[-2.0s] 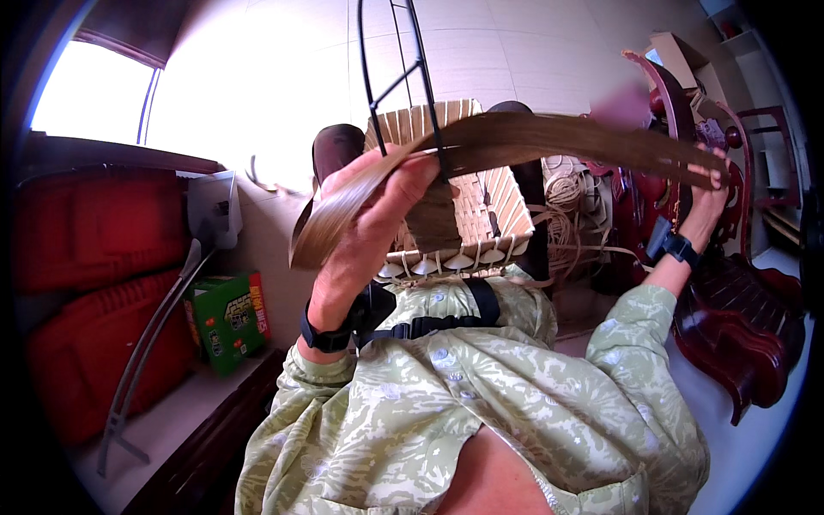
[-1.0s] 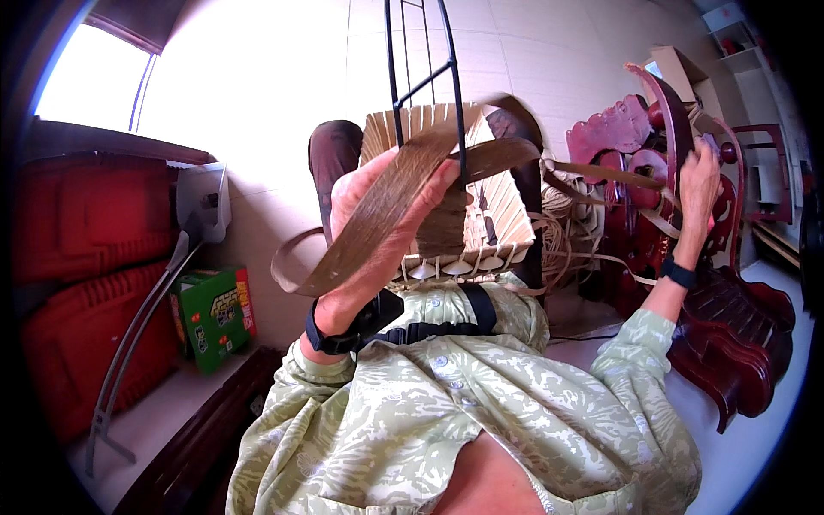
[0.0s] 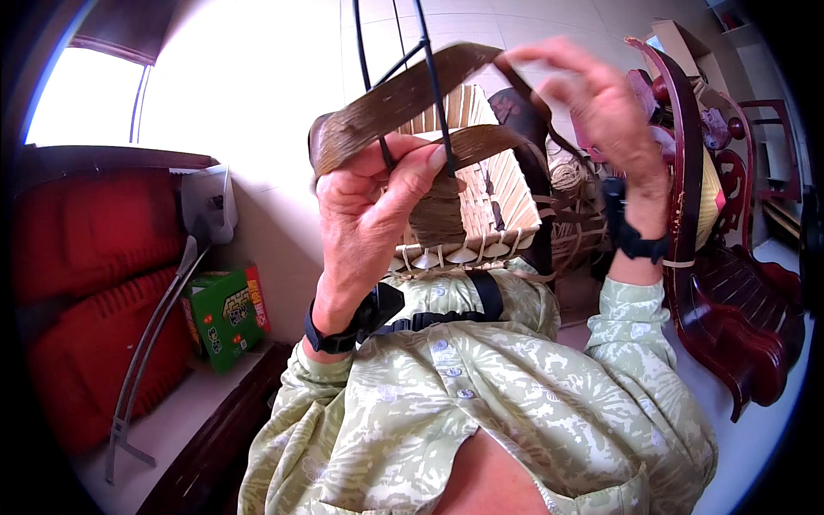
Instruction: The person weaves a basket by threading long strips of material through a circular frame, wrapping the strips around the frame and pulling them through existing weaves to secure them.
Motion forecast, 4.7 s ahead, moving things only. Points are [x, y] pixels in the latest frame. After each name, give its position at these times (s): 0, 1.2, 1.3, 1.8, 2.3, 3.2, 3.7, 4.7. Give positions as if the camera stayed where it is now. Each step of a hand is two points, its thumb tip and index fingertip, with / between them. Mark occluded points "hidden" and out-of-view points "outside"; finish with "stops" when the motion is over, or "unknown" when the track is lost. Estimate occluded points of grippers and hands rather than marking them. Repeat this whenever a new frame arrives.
woven basket with black wire handle: [451, 183] [447, 183] [446, 184] [441, 192] [444, 194] [431, 204] [429, 191] [418, 177]
long brown weaving strip: [418, 88] [488, 141] [487, 141] [490, 146] [502, 178] [442, 183] [453, 128] [459, 67]
left hand: [437, 162]/[439, 141] [449, 154]/[452, 150] [448, 153]/[448, 150] [447, 160]/[457, 151] [455, 163]/[461, 149] [382, 157]/[380, 135] [392, 141]/[378, 126] [371, 111]/[395, 100]
right hand: [533, 87]/[515, 65] [604, 69]/[613, 63] [525, 103]/[509, 93] [527, 139]/[543, 141] [559, 253]/[582, 238] [443, 233]/[448, 216] [437, 146]/[441, 127] [422, 151]/[440, 152]

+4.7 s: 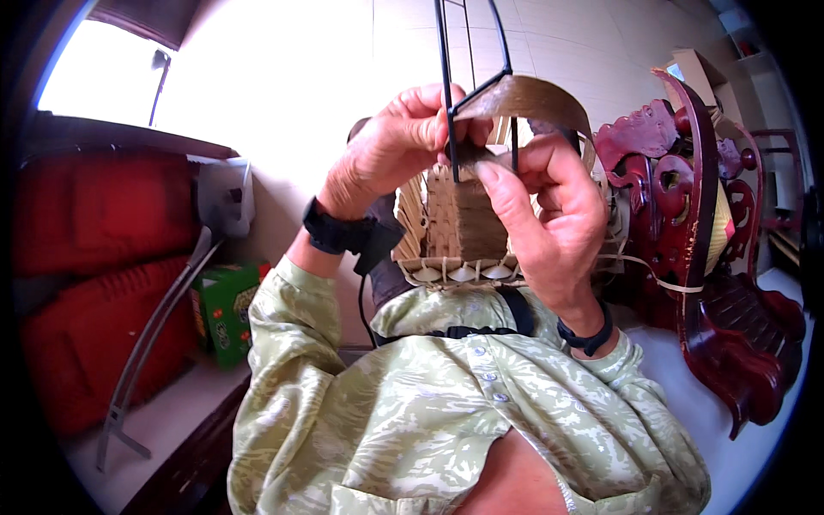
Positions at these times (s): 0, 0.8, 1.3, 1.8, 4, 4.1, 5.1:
woven basket with black wire handle: [479, 200] [476, 206] [473, 213] [488, 218] [481, 211] [481, 212] [486, 208]
long brown weaving strip: [528, 97] [405, 132] [415, 167] [426, 142] [495, 143] [497, 144] [413, 146]
left hand: [439, 129]/[458, 120] [241, 180]/[305, 152] [278, 193]/[313, 182] [295, 159]/[299, 140] [425, 195]/[409, 183] [411, 195]/[395, 185] [235, 184]/[228, 175]
right hand: [486, 175]/[502, 177] [473, 199]/[489, 179] [475, 200]/[485, 176] [491, 197]/[501, 184] [496, 189]/[507, 189] [497, 192]/[508, 192] [492, 200]/[501, 185]

